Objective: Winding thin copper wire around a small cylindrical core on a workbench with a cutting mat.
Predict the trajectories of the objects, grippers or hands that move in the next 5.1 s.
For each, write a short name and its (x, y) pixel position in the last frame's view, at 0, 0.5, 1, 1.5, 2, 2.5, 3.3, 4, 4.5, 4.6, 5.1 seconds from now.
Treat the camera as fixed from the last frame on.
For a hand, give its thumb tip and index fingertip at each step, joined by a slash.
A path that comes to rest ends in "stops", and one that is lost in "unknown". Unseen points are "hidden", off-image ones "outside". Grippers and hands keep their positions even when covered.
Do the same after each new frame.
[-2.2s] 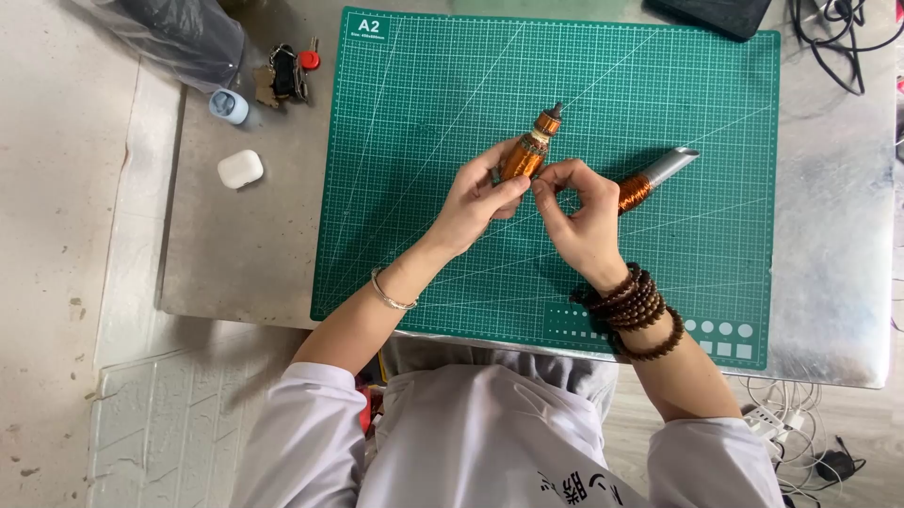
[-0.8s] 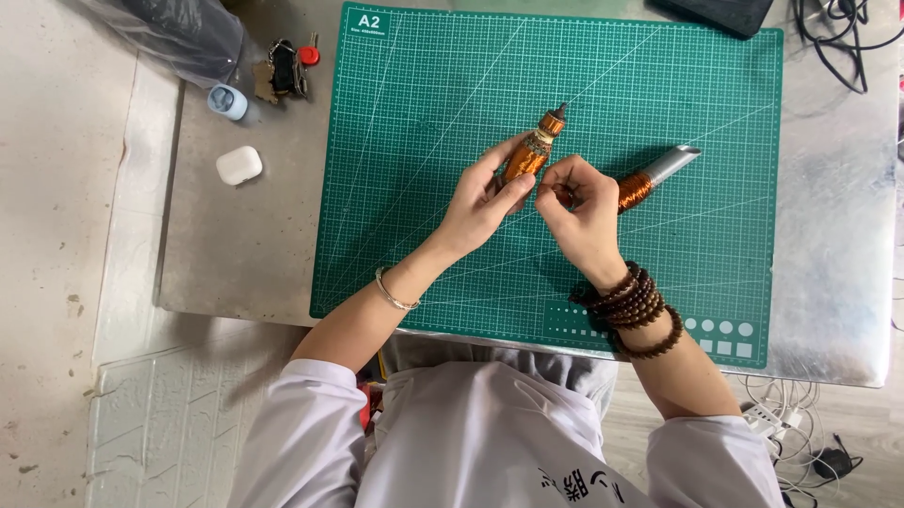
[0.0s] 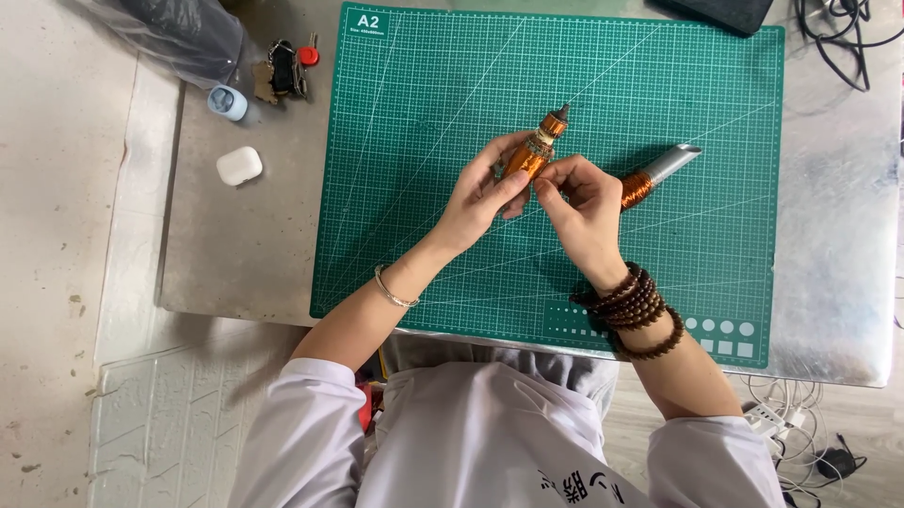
copper-wound motor armature: (533, 157) (533, 154) (536, 156) (532, 155) (518, 145) (521, 145) (526, 150) stops
left hand: (526, 176)/(536, 135) (528, 175)/(536, 136) (527, 177)/(540, 143) (526, 172)/(544, 138) (509, 158)/(530, 127) (517, 163)/(525, 124) (515, 160)/(528, 127) (514, 165)/(533, 124) (524, 182)/(535, 136) (526, 175)/(536, 132) (507, 163)/(532, 131)
right hand: (537, 182)/(535, 183) (533, 181)/(531, 182) (549, 183)/(542, 187) (554, 181)/(552, 184) (563, 177)/(562, 181) (536, 177)/(536, 155) (527, 179)/(524, 183) (534, 177)/(530, 183) (534, 174)/(533, 181) (533, 176)/(531, 183) (540, 173)/(538, 180)

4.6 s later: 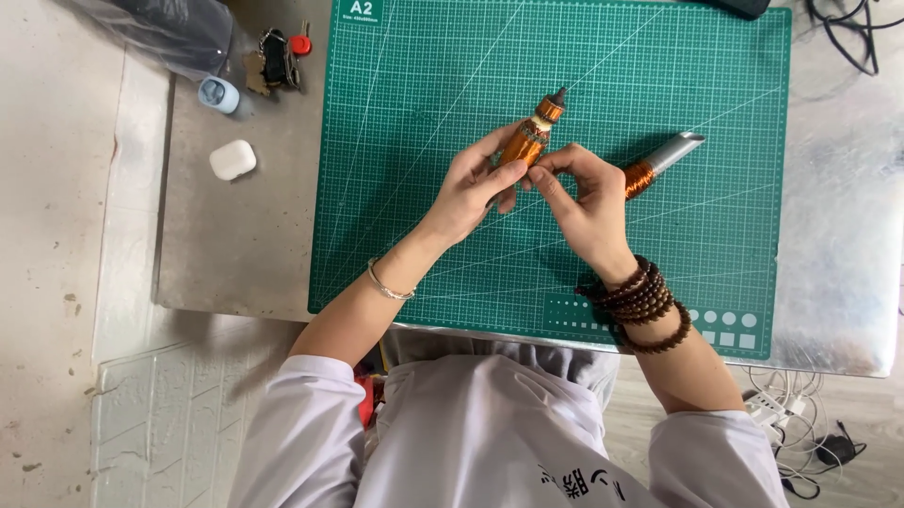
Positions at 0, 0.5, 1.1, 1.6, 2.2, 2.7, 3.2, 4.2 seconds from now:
left hand: (525, 166)/(535, 122) (505, 155)/(531, 120) (522, 164)/(534, 122) (518, 153)/(535, 129) (525, 157)/(531, 123) (523, 162)/(529, 128) (526, 165)/(533, 135) (522, 158)/(535, 128)

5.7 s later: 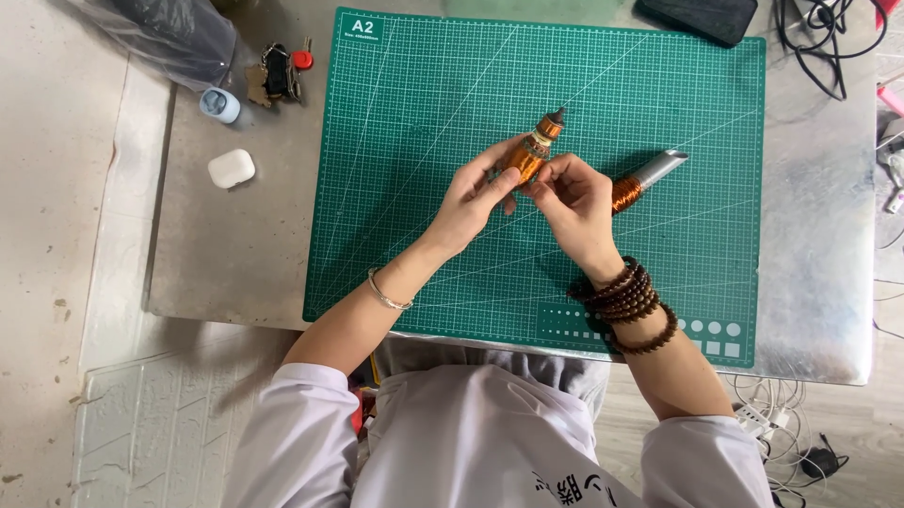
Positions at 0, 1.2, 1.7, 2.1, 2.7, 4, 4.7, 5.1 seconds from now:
copper-wound motor armature: (530, 157) (514, 150) (507, 143) (494, 138) stops
thin copper wire strand: (533, 185) (535, 171) (517, 179) stops
left hand: (520, 172)/(531, 135) (516, 170)/(525, 140) (510, 163)/(516, 132) (498, 155)/(502, 124) (501, 158)/(503, 118) stops
right hand: (520, 183)/(524, 187) (541, 171)/(540, 158) (523, 189)/(521, 188) (526, 183)/(523, 187) (531, 180)/(528, 196) (544, 177)/(533, 183) (526, 186)/(527, 189) (524, 184)/(522, 183)

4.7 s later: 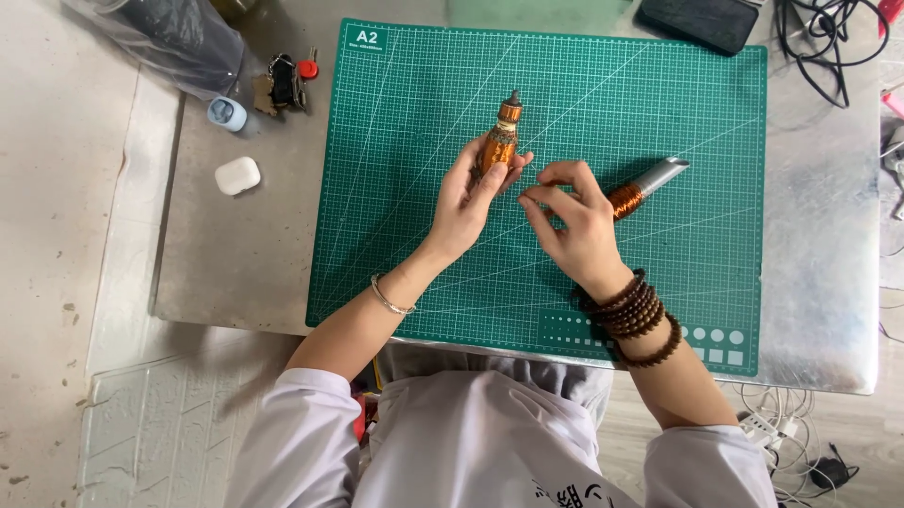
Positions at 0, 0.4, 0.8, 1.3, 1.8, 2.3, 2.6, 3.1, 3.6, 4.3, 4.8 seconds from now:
copper-wound motor armature: (499, 148) (499, 148) (501, 152) (501, 153) (467, 136) (454, 131) (485, 147) (481, 145) (482, 129) (480, 132) (472, 132)
thin copper wire strand: (523, 190) (523, 185) (528, 184) (536, 176) (540, 157) (515, 162) (516, 167) (519, 171) (528, 162) stops
left hand: (504, 166)/(505, 130) (504, 168)/(505, 131) (507, 169)/(506, 132) (504, 171)/(502, 130) (477, 157)/(467, 113) (469, 148)/(449, 103) (493, 171)/(484, 125) (489, 165)/(478, 121) (478, 150)/(482, 103) (474, 150)/(478, 104) (481, 155)/(474, 105)
right hand: (527, 192)/(528, 195) (525, 190)/(523, 189) (535, 188)/(528, 188) (559, 168)/(547, 177) (600, 156)/(590, 159) (559, 169)/(551, 200) (530, 182)/(529, 148) (544, 176)/(535, 178) (563, 166)/(554, 169) (571, 161)/(564, 164) (567, 163)/(563, 160)

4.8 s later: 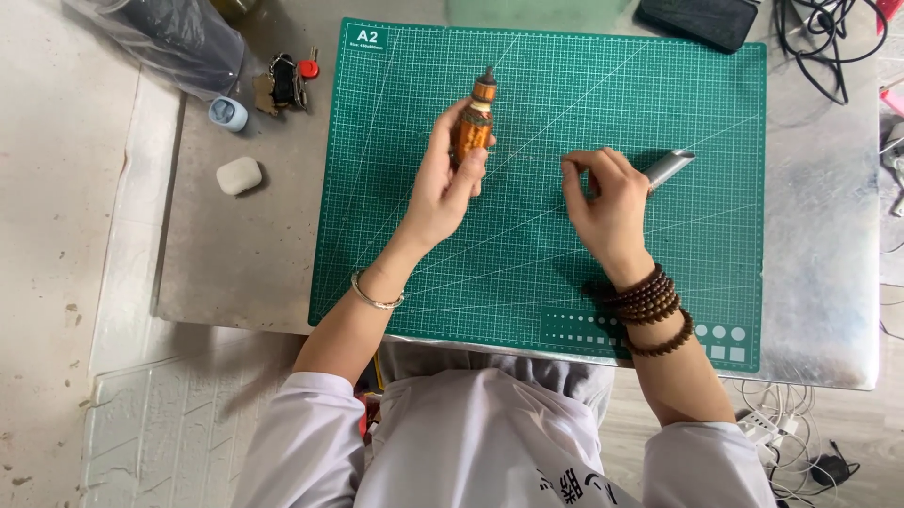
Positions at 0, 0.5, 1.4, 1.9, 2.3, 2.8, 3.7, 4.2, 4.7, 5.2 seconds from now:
copper-wound motor armature: (473, 131) (510, 162) (518, 170) (517, 165) (511, 159) (473, 139) (421, 114) (373, 102) (323, 91) (314, 86)
thin copper wire strand: (527, 157) (535, 169) (530, 199) (525, 192) (528, 185) (525, 163) (508, 141) (490, 133) (470, 130) (473, 133)
left hand: (483, 154)/(475, 104) (514, 181)/(513, 134) (518, 190)/(522, 144) (517, 186)/(520, 138) (516, 181)/(513, 134) (482, 165)/(473, 115) (432, 134)/(416, 80) (387, 120)/(365, 68) (340, 109)/(308, 59) (331, 106)/(300, 57)
right hand: (567, 161)/(564, 158) (523, 188)/(520, 178) (544, 192)/(543, 195) (534, 183)/(543, 192) (557, 182)/(555, 184) (581, 169)/(583, 169) (587, 150)/(596, 156) (588, 143)/(599, 152) (591, 146)/(600, 156) (608, 153)/(616, 164)

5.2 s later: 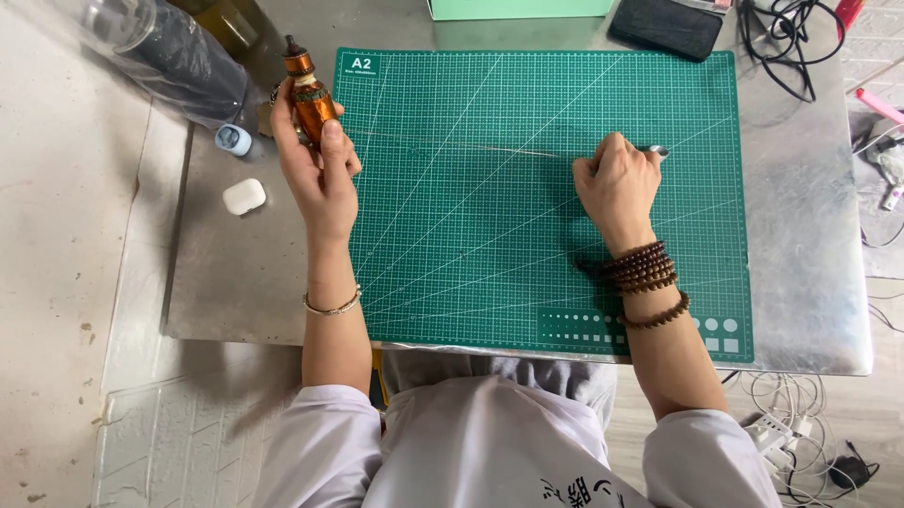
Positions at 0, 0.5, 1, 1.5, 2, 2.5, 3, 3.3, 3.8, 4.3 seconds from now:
copper-wound motor armature: (312, 107) (451, 152) (485, 165) (492, 159) (480, 157) (493, 166) (493, 169) (496, 170) (492, 167) (487, 161)
thin copper wire strand: (463, 147) (481, 164) (503, 186) (513, 179) (506, 178) (506, 186) (508, 190) (512, 199) (511, 189) (515, 182)
left hand: (328, 124)/(299, 82) (467, 167)/(454, 125) (496, 184)/(487, 141) (484, 177)/(491, 130) (483, 173)/(480, 129) (496, 184)/(493, 141) (498, 184)/(495, 144) (501, 185)/(497, 146) (498, 187)/(491, 142) (488, 181)/(489, 134)
right hand: (592, 159)/(600, 169) (507, 183)/(491, 149) (506, 189)/(505, 191) (523, 181)/(521, 187) (523, 180)/(519, 185) (505, 192)/(504, 188) (510, 192)/(512, 194) (521, 192)/(522, 192) (518, 194)/(519, 194) (529, 185)/(530, 183)

